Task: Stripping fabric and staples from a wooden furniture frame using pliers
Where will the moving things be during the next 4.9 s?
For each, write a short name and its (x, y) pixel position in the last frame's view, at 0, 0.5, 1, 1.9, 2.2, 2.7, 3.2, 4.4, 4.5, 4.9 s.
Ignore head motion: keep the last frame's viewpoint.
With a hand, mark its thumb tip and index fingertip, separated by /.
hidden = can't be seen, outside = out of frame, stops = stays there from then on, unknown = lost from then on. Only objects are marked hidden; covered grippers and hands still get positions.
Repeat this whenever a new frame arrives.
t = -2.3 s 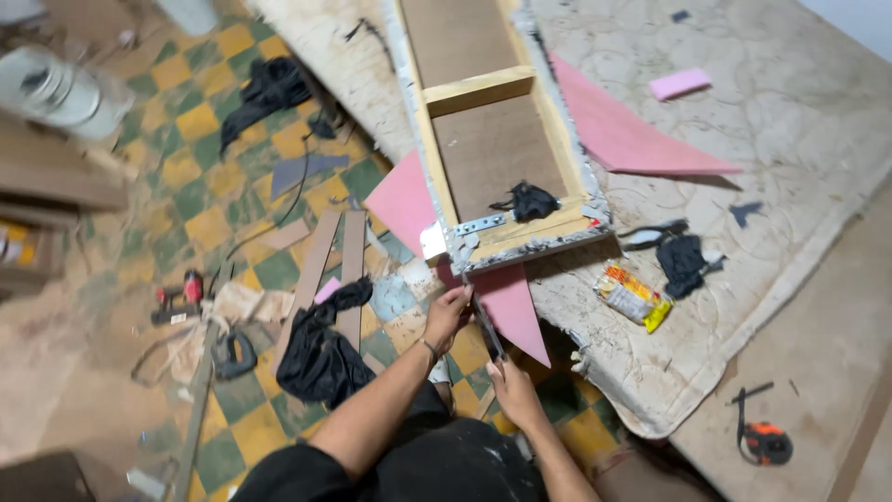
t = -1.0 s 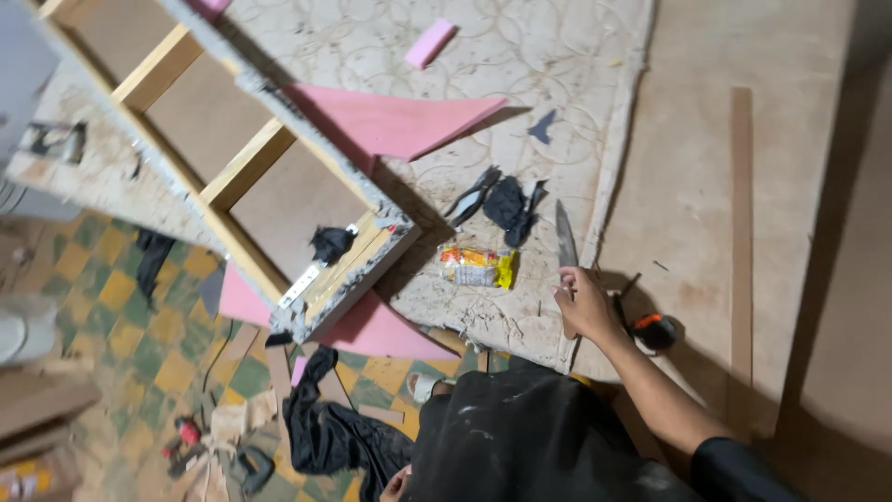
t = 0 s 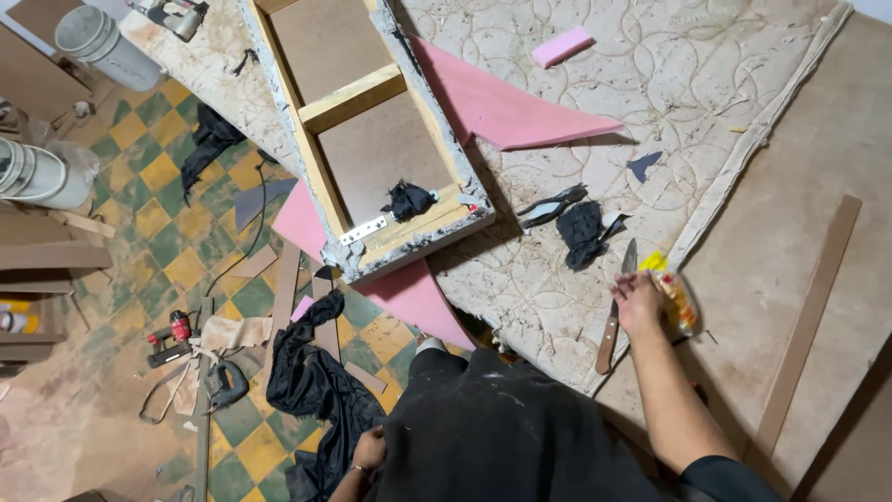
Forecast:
dark-handled pliers: (553, 205) (556, 201) (548, 205) (549, 240) (547, 250) (513, 265) (476, 203) (457, 222) (454, 226) (441, 229)
wooden furniture frame: (355, 105) (355, 105) (355, 105) (355, 105) (355, 105) (355, 105) (352, 113) (317, 120) (314, 120) (309, 100)
left hand: (393, 432)/(397, 434) (350, 385)/(355, 389) (308, 436)/(317, 439) (363, 241)/(359, 227) (424, 205)/(418, 185) (419, 226)/(415, 229) (397, 205)/(396, 205) (349, 276)/(352, 267) (350, 269)/(353, 261) (331, 231)/(337, 225)
right hand: (642, 271)/(637, 270) (521, 216)/(541, 201) (503, 226)/(518, 210) (530, 254)/(532, 246) (526, 261)/(532, 256) (505, 289)/(512, 278) (490, 220)/(477, 178) (423, 218)/(438, 230) (419, 218)/(433, 232) (410, 218)/(420, 230)

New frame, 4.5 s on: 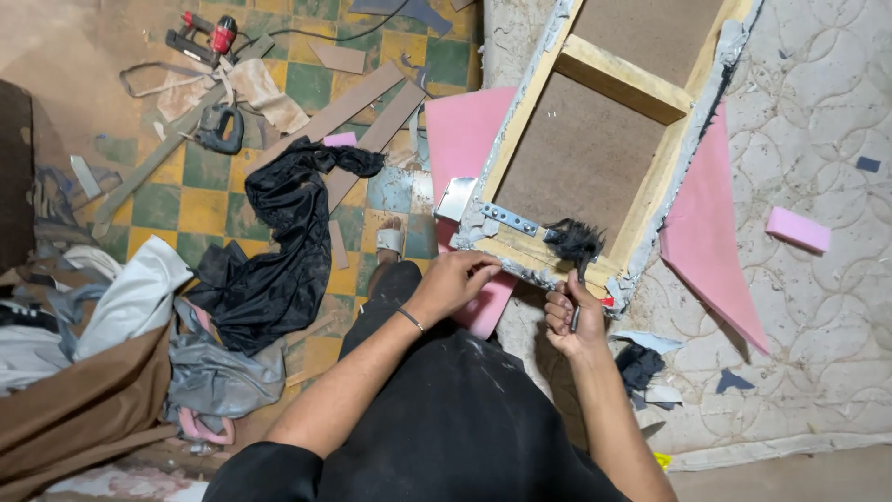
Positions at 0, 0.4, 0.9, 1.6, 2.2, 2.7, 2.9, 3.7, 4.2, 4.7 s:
dark-handled pliers: (578, 289) (570, 275) (561, 244) (569, 275) (607, 309) (590, 283) (583, 274) (571, 274) (528, 294) (533, 283)
wooden furniture frame: (613, 105) (624, 87) (668, 28) outside (672, 23) (658, 41) (647, 51) (660, 42) (676, 5) outside
frayed tuft of black fabric: (574, 241) (572, 240) (578, 249) (582, 255) (570, 246) (561, 240) (564, 234) (577, 236) (573, 262) (577, 270)
left hand: (492, 270)/(500, 265) (515, 225)/(523, 223) (553, 181)/(558, 185) (597, 242)/(630, 241) (581, 253)/(589, 242) (574, 250)/(551, 244) (576, 248)/(554, 244) (594, 234)/(578, 231) (554, 260)/(581, 277) (554, 253)/(587, 268)
right hand: (575, 269)/(572, 293) (565, 259)/(564, 279) (572, 236)/(567, 248) (538, 281)/(557, 293) (584, 332)/(609, 331) (597, 318)/(623, 289) (602, 305)/(619, 273) (559, 300)/(557, 307) (532, 270)/(536, 286) (541, 262)/(539, 276)

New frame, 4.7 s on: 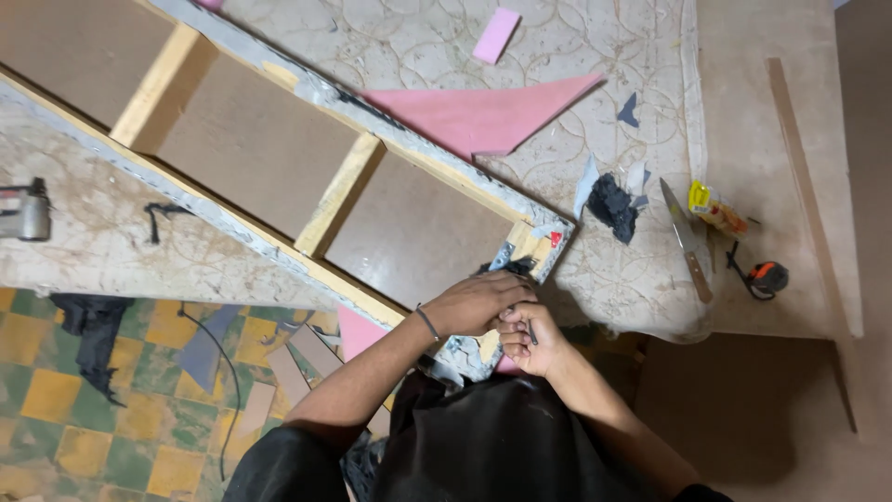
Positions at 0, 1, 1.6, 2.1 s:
dark-handled pliers: (528, 328) (487, 313) (474, 309) (495, 268)
wooden furniture frame: (265, 160) (299, 164) (387, 243) (378, 236)
frayed tuft of black fabric: (514, 268) (512, 290) (512, 296) (518, 289)
left hand: (507, 319)/(525, 292) (550, 225)/(523, 221) (545, 223)/(518, 220) (540, 219)/(533, 210)
right hand: (509, 317)/(521, 319) (483, 308)/(489, 326) (474, 304)/(476, 302) (512, 270)/(502, 276)

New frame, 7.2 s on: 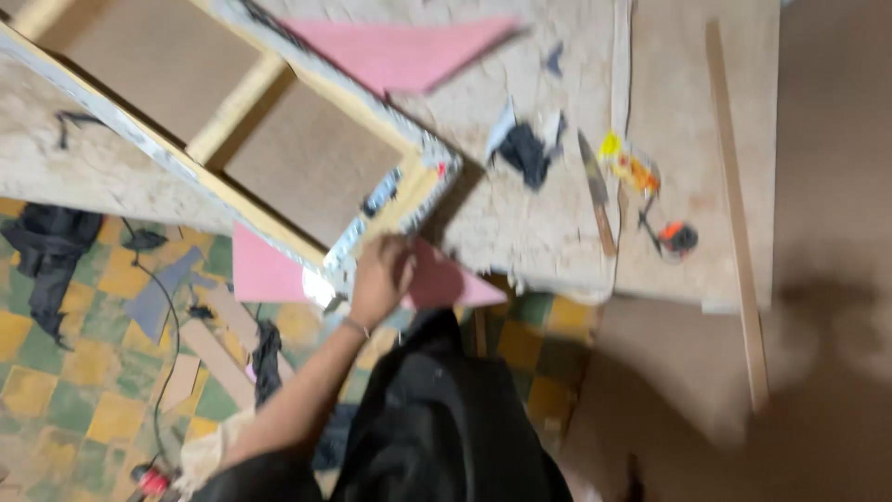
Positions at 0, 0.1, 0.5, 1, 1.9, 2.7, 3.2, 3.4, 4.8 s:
dark-handled pliers: hidden (670, 426) (571, 269) (552, 208) (471, 160) (413, 309) (548, 218) (575, 212) (477, 176)
left hand: (414, 264)/(411, 249) (425, 272)/(421, 260) (438, 250)/(436, 242) (445, 225)/(444, 222) (456, 230)/(452, 226) (479, 247)/(471, 245) (442, 186)/(447, 158) (446, 172)/(452, 154) (468, 271)/(456, 256)

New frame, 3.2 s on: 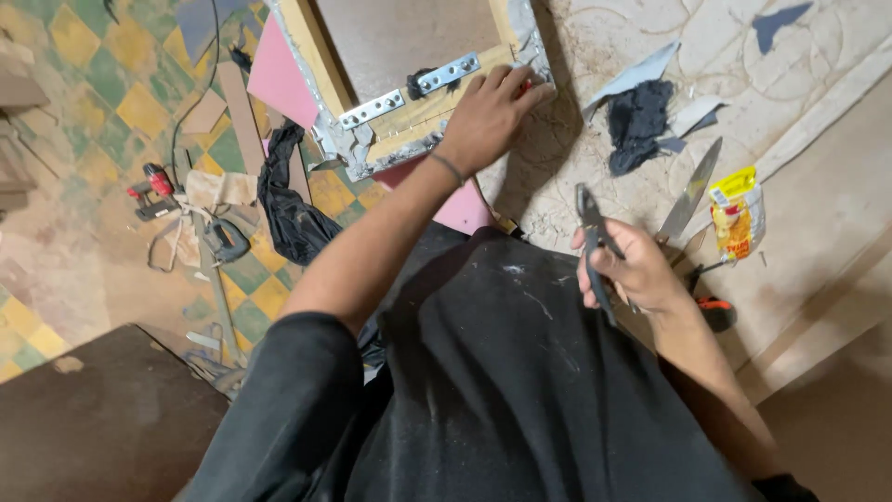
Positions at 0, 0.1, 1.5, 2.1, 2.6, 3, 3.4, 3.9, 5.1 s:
dark-handled pliers: (595, 244) (624, 266) (566, 126) (572, 133) (552, 128) (463, 170) (584, 165) (578, 157) (501, 137)
wooden furniture frame: (411, 63) (411, 63) (411, 63) (411, 63) (411, 63) (411, 63) (411, 63) (411, 63) (364, 38)
left hand: (521, 112)/(548, 82) (535, 101)/(557, 80) (482, 228)/(481, 203) (483, 190)/(480, 174) (495, 158)/(496, 145) (514, 172)/(513, 153) (532, 99)/(524, 88) (522, 99)/(517, 82) (504, 106)/(502, 81)
right hand: (595, 255)/(577, 246) (629, 274)/(600, 250) (553, 143)/(572, 147) (564, 159)/(590, 122) (557, 143)/(573, 139) (493, 164)/(499, 124) (567, 201)/(564, 190) (565, 201)/(589, 172) (441, 181)/(449, 152)

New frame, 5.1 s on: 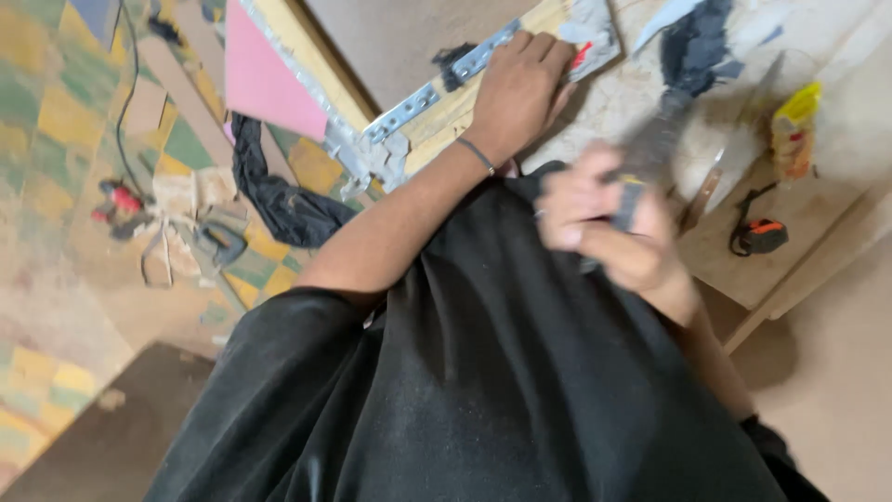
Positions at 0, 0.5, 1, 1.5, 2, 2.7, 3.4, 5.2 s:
dark-handled pliers: (638, 174) (616, 105) (589, 104) (675, 122) (661, 151) (628, 160) (629, 180) hidden
wooden furniture frame: (425, 63) (426, 72) (429, 60) (422, 51) (420, 52) (413, 70) (411, 68) (484, 100)
left hand: (569, 87)/(566, 58) (559, 95)/(551, 71) (562, 92)/(557, 66) (587, 72)/(579, 49) (588, 53)/(576, 51) (571, 44)/(562, 42) (581, 56)/(576, 65) (462, 348)/(458, 344)
right hand: (560, 227)/(573, 199) (598, 159)/(606, 128) (577, 157)/(611, 129) (659, 187)/(696, 112) (650, 204)/(668, 166) (631, 209)/(646, 171) (641, 223)/(650, 189) unknown

